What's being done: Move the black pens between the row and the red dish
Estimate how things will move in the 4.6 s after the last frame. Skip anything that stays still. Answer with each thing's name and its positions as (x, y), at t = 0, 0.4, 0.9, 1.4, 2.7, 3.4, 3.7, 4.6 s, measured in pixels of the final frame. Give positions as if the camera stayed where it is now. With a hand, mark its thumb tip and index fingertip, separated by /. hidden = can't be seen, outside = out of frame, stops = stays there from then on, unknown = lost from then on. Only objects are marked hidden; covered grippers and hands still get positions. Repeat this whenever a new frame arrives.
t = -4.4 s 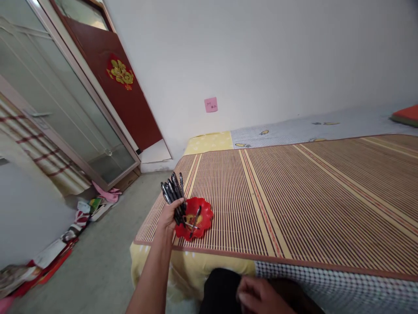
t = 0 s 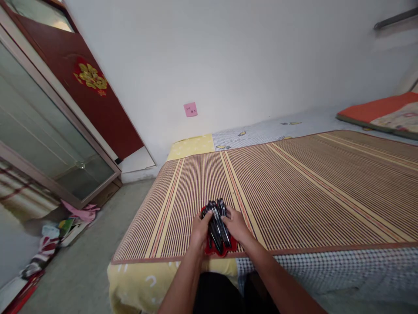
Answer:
left hand: (213, 210)/(212, 212) (199, 213)/(195, 211) (213, 234)/(207, 221) (211, 231)/(203, 220) (206, 235)/(195, 220) (240, 252)/(237, 232) (232, 257)/(235, 238) (224, 260)/(232, 245)
right hand: (221, 216)/(218, 207) (233, 216)/(227, 204) (233, 227)/(230, 222) (226, 234)/(227, 220) (228, 204)/(224, 196) (208, 194)/(208, 200) (213, 189)/(212, 194) unknown

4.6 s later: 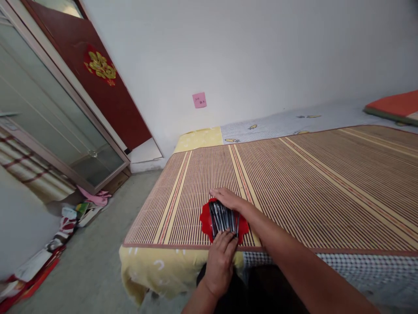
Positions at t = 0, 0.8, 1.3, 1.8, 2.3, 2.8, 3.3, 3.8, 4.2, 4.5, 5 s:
left hand: (229, 251)/(239, 238) (217, 250)/(226, 241) (227, 250)/(231, 238) (224, 245)/(228, 237) (215, 239)/(218, 229) (208, 237)/(206, 232) (212, 225)/(209, 226) (178, 236)/(203, 224) (174, 244)/(204, 232) (217, 257)/(226, 261) unknown

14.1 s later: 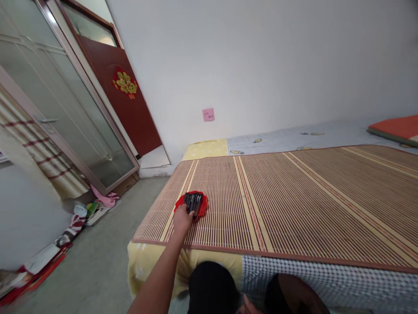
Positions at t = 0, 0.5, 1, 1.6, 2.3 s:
single black pen: hidden (196, 209) (221, 248) (232, 270) (234, 263)
left hand: (192, 211)/(189, 210) (193, 208)/(190, 210) (225, 261)/(221, 259) (235, 287)/(233, 288) (235, 280)/(232, 276)

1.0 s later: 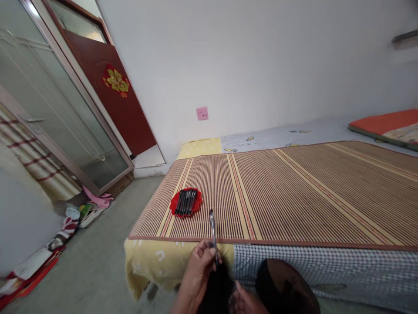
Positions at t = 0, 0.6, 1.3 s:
single black pen: (214, 237) (223, 256) (225, 250)
left hand: (217, 248)/(213, 248) (225, 269)/(224, 272) (226, 264)/(223, 262)

